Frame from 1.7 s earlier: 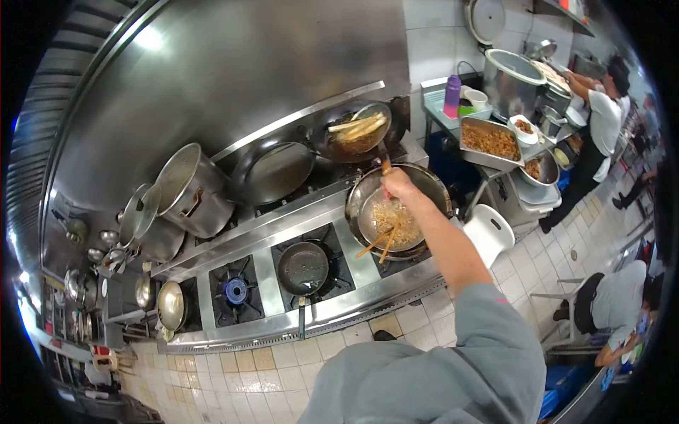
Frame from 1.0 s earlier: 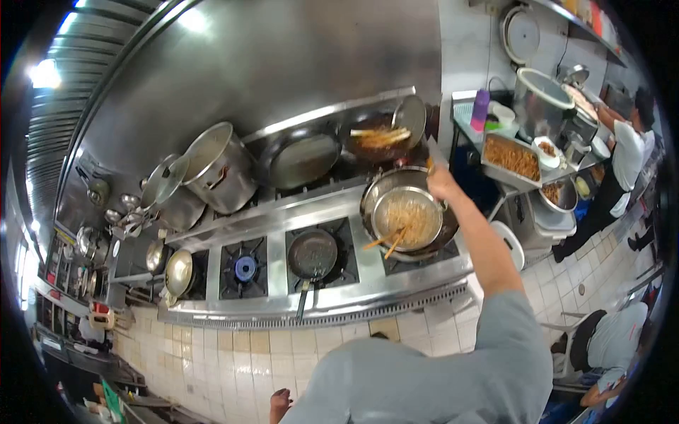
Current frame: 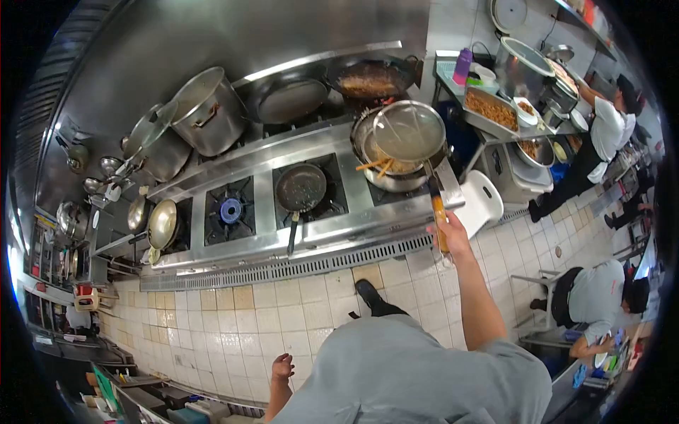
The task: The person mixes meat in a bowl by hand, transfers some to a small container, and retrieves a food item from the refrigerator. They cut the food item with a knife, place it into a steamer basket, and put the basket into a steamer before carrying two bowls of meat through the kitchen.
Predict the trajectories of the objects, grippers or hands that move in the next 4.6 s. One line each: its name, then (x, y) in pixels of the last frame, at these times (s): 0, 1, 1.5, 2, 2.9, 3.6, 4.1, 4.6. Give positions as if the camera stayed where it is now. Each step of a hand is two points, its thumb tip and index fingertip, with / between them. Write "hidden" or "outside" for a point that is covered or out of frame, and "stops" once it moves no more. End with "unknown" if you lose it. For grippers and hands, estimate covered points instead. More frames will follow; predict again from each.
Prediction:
mesh skimmer with wooden handle: (410, 132) (398, 137) (398, 137) (398, 137) (406, 49) (379, 72) (376, 55) (388, 72)
fried spring roll: (367, 86) hidden hidden hidden hidden (383, 82) (378, 78) (375, 80)
fried spring roll: (368, 81) hidden hidden hidden hidden (385, 76) (378, 72) (376, 75)
left hand: (290, 356)/(288, 354) (319, 397)/(314, 392) (319, 364)/(307, 358) (325, 376)/(314, 370) (326, 352)/(323, 352) (399, 351)/(394, 350) (390, 341)/(384, 345) (401, 353)/(394, 356)
right hand: (441, 217)/(436, 213) (426, 220)/(428, 221) (431, 220)/(435, 220) (428, 219)/(435, 217) (481, 119)/(480, 118) (460, 73)/(454, 68) (445, 74)/(445, 72) (446, 78)/(445, 85)

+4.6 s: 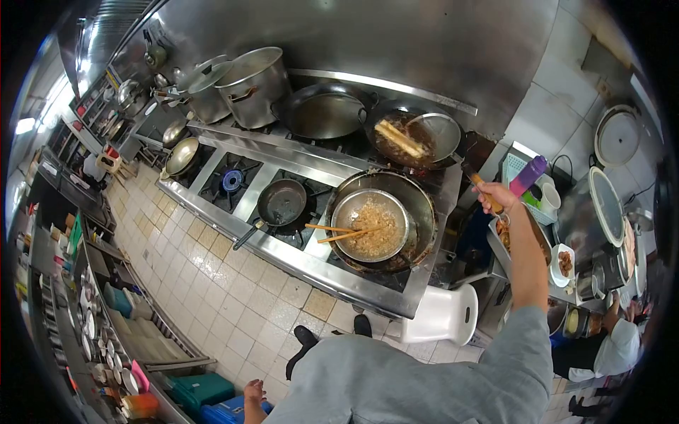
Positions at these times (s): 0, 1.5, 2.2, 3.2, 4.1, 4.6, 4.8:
mesh skimmer with wooden handle: (434, 138) (424, 113) (405, 121) (422, 128) (426, 140) (438, 139) (440, 134)
left hand: (262, 381)/(259, 379) (264, 376)/(261, 370) (254, 377)/(253, 374) (248, 367)/(246, 364) (246, 362)/(244, 359) (253, 374)/(250, 368) (250, 365)/(248, 362)
right hand: (479, 184)/(475, 191) (439, 191)/(440, 194) (420, 187)/(423, 191) (436, 192)/(437, 197) (438, 200)/(432, 199) (441, 207)/(437, 204) (444, 206)/(442, 205)

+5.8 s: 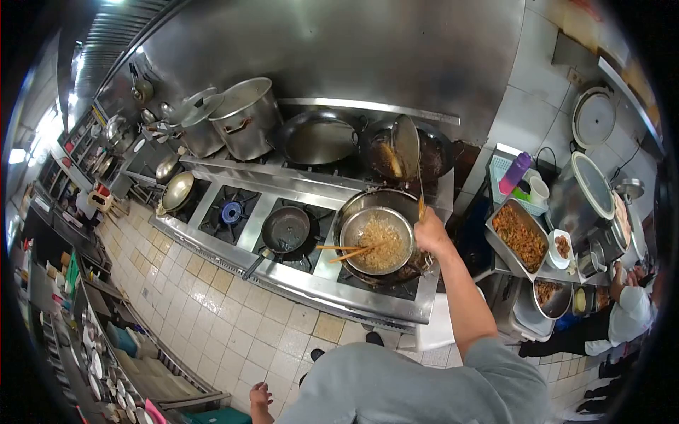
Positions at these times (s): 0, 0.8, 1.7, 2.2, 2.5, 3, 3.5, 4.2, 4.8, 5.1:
mesh skimmer with wooden handle: (406, 147) (421, 118) (380, 230) stops
fried spring roll: (396, 160) (410, 151) hidden hidden hidden hidden hidden hidden hidden hidden
steel bowl of pink raw meat: hidden hidden hidden (90, 331) (90, 331) (90, 331) (89, 330) (100, 315) (136, 305) (159, 339)
steel bowl of white meat pieces: hidden hidden hidden (84, 316) (84, 316) (84, 316) (84, 316) (75, 309) (102, 338) (130, 374)
left hand: (268, 382)/(266, 379) (272, 398)/(269, 396) (232, 412)/(236, 413) (204, 400)/(206, 400) (191, 410)/(195, 412) (107, 337)/(110, 337) (90, 328)/(94, 327) (101, 307)/(105, 314) (133, 294)/(142, 306) (155, 326)/(167, 338)
right hand: (418, 221)/(419, 214) (447, 214)/(452, 192) (386, 333)/(397, 317) (215, 216)/(218, 207) (112, 285)/(115, 283) (163, 275)/(165, 272) (115, 284)/(118, 284) (77, 308)/(80, 308) (96, 331)/(99, 333) (122, 372)/(125, 372)

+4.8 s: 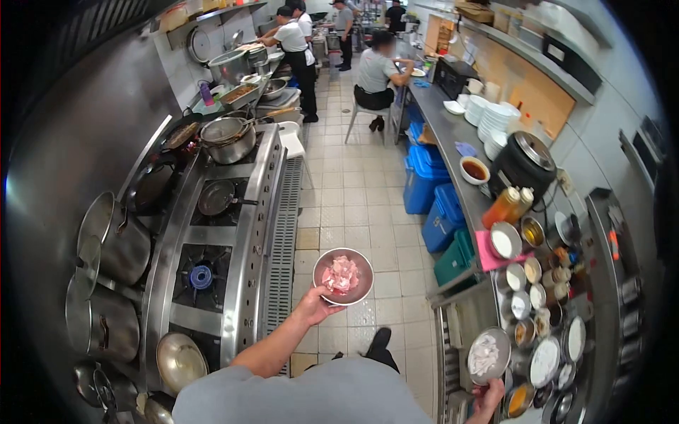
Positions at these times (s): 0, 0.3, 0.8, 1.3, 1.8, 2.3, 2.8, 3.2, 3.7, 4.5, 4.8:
steel bowl of pink raw meat: (343, 277) (350, 212) (330, 128) (347, 74) (328, 58) (344, 40) (349, 31) (355, 28) (363, 26) (376, 24) (378, 23)
steel bowl of white meat pieces: (488, 356) (455, 246) (381, 107) (399, 89) (354, 51) (358, 41) (360, 30) (374, 34) (378, 24) (388, 25) (391, 23)
left hand: (331, 292)/(340, 279) (340, 220)/(346, 216) (330, 135)/(332, 134) (345, 77)/(348, 78) (326, 61)/(328, 62) (341, 41)/(343, 43) (348, 33)/(349, 33) (353, 29)/(353, 30) (360, 27)/(363, 29) (374, 23)/(376, 25) (376, 22)/(378, 24)
right hand: (495, 378)/(491, 375) (471, 261)/(467, 260) (395, 109)/(392, 110) (407, 91)/(406, 93) (362, 54)/(360, 55) (360, 44)/(360, 45) (365, 31)/(364, 32) (376, 34)/(377, 35) (380, 25)/(380, 26) (389, 25)/(389, 27) (392, 24)/(392, 25)

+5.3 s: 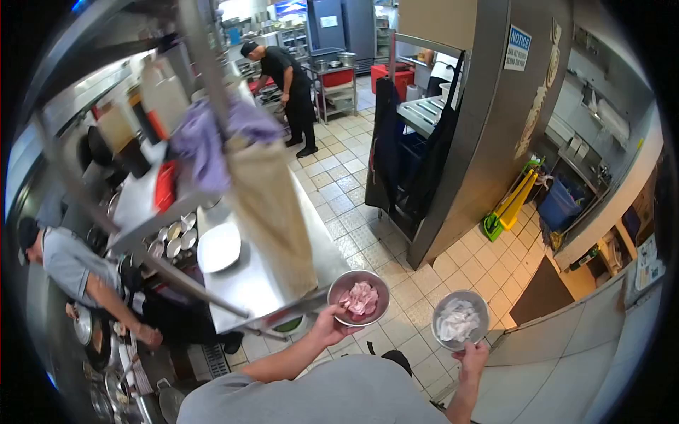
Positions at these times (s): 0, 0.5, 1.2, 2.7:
steel bowl of pink raw meat: (359, 298) (354, 181) (335, 118) (350, 63)
steel bowl of white meat pieces: (460, 320) (413, 175) (337, 106) (339, 57)
left hand: (342, 311)/(354, 301) (352, 191)/(356, 185) (327, 112)/(323, 112) (334, 58)/(335, 59)
right hand: (466, 343)/(465, 338) (431, 183)/(427, 183) (349, 106)/(348, 109) (352, 61)/(355, 62)

